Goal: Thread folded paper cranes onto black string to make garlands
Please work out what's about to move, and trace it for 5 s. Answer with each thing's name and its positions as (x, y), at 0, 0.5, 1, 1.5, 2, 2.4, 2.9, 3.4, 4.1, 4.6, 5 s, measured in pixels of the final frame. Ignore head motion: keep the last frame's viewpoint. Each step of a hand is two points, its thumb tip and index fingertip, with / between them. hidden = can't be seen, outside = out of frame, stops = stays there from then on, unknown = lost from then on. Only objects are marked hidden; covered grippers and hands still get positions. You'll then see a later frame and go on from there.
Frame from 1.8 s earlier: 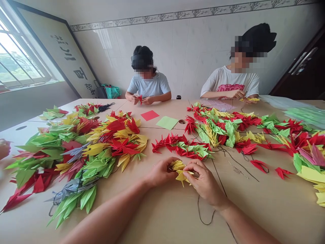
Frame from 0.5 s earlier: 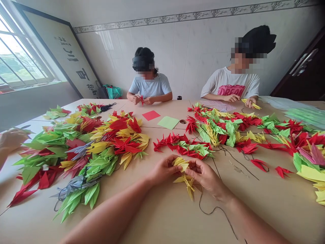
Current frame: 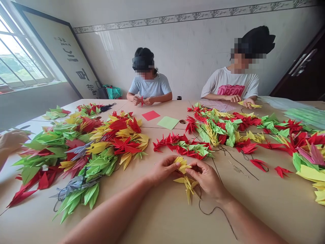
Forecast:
yellow paper cranes on black string: (185, 174) (185, 173) (179, 170) (179, 168) (180, 169) (180, 170) (182, 168) (180, 163) (181, 163) (181, 162) (179, 164)
left hand: (182, 163)/(185, 163) (187, 176)/(186, 165) (182, 162)/(176, 158) (182, 162)/(176, 158) (183, 173)/(183, 166) (187, 182)/(185, 168) (187, 173)/(183, 168) (182, 165)/(180, 161) (182, 166)/(181, 160) (182, 162)/(178, 159) (182, 162)/(178, 159)
right hand: (185, 168)/(186, 170) (185, 168)/(185, 170) (185, 171)/(183, 167) (185, 171)/(182, 172) (185, 173)/(183, 174) (186, 172)/(185, 175) (189, 165)/(188, 166) (185, 169)/(186, 159) (187, 166)/(184, 164) (189, 164)/(188, 163) (186, 170)/(179, 168)

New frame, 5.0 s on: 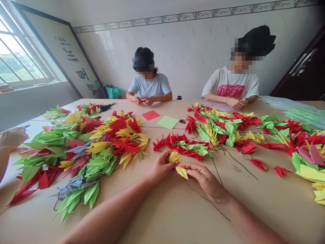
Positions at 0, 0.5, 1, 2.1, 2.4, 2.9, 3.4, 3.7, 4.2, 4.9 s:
yellow paper cranes on black string: (178, 163) (181, 163) (181, 163) (183, 165) (182, 165) (182, 166) (184, 168) (183, 169) (181, 172) (180, 167)
left hand: (182, 161)/(177, 158) (184, 166)/(180, 159) (184, 172)/(183, 161) (184, 175)/(186, 158) (186, 177)/(187, 158) (188, 176)/(187, 160) (187, 178)/(189, 160) (187, 179)/(188, 163) (185, 186)/(191, 168) (181, 174)/(182, 166)
right hand: (185, 170)/(179, 168) (183, 168)/(181, 170) (185, 167)/(185, 164) (183, 171)/(179, 168) (183, 169)/(182, 169) (182, 170)/(184, 173) (181, 171)/(184, 173) (181, 171)/(181, 171) (182, 175)/(181, 169) (187, 172)/(191, 165)

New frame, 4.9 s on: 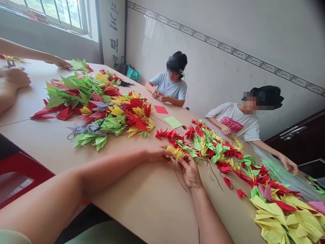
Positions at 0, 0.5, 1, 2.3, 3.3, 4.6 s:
right hand: (180, 158)/(183, 156) (178, 158)/(179, 154) (178, 159)/(178, 157) (177, 158)/(177, 154) stops

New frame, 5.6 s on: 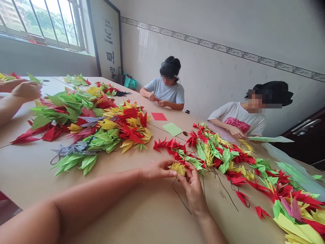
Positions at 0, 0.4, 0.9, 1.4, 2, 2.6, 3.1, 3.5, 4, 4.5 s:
left hand: (178, 174)/(184, 166) (182, 177)/(187, 168) (178, 171)/(178, 159) (179, 177)/(180, 166) (182, 175)/(181, 173) (183, 172)/(179, 172) (183, 170)/(172, 173) (185, 179)/(182, 179) (185, 175)/(184, 178) (181, 169)/(179, 169)
right hand: (180, 173)/(184, 163) (178, 173)/(178, 163) (177, 175)/(175, 164) (177, 175)/(181, 160) (174, 175)/(181, 160) (179, 171)/(179, 183) (178, 170)/(180, 182) (187, 167)/(177, 177) (183, 167)/(175, 177) (179, 170)/(176, 175)

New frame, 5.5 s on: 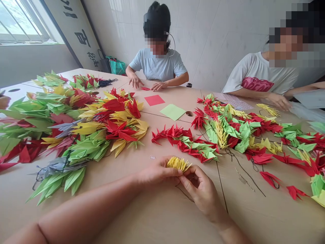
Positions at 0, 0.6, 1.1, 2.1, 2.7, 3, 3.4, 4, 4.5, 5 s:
left hand: (185, 172)/(183, 168) (180, 168)/(183, 166) (180, 168)/(184, 162) (183, 172)/(185, 169) (184, 171)/(185, 169) (184, 169)/(184, 167) (183, 170)/(184, 168) (180, 162)/(181, 162) (183, 169)/(183, 171) (184, 171)/(185, 172)
right hand: (182, 174)/(183, 176) (193, 169)/(195, 169) (199, 166)/(199, 165) (193, 171)/(193, 169) (189, 176)/(187, 169) (191, 178)/(187, 170) (188, 171)/(189, 167) (198, 166)/(199, 161) (190, 171)/(192, 167) (190, 171)/(190, 169)

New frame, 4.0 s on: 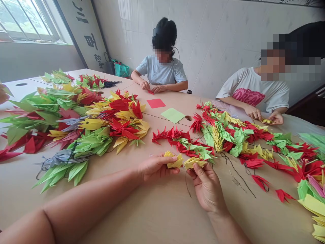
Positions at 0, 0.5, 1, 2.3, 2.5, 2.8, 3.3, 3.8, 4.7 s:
left hand: (179, 159)/(179, 160) (182, 165)/(181, 168) (183, 166)/(183, 169) (177, 165)/(180, 163) (179, 163)/(178, 163) (180, 164)/(179, 164) (181, 170)/(179, 167) (180, 169)/(180, 168) (183, 171)/(180, 170)
right hand: (195, 163)/(196, 160) (188, 168)/(190, 165) (188, 168)/(188, 167) (194, 164)/(199, 163) (193, 167)/(198, 165) (191, 168)/(197, 167) (191, 166)/(196, 165) (187, 168)/(192, 166) (186, 168)/(190, 167)

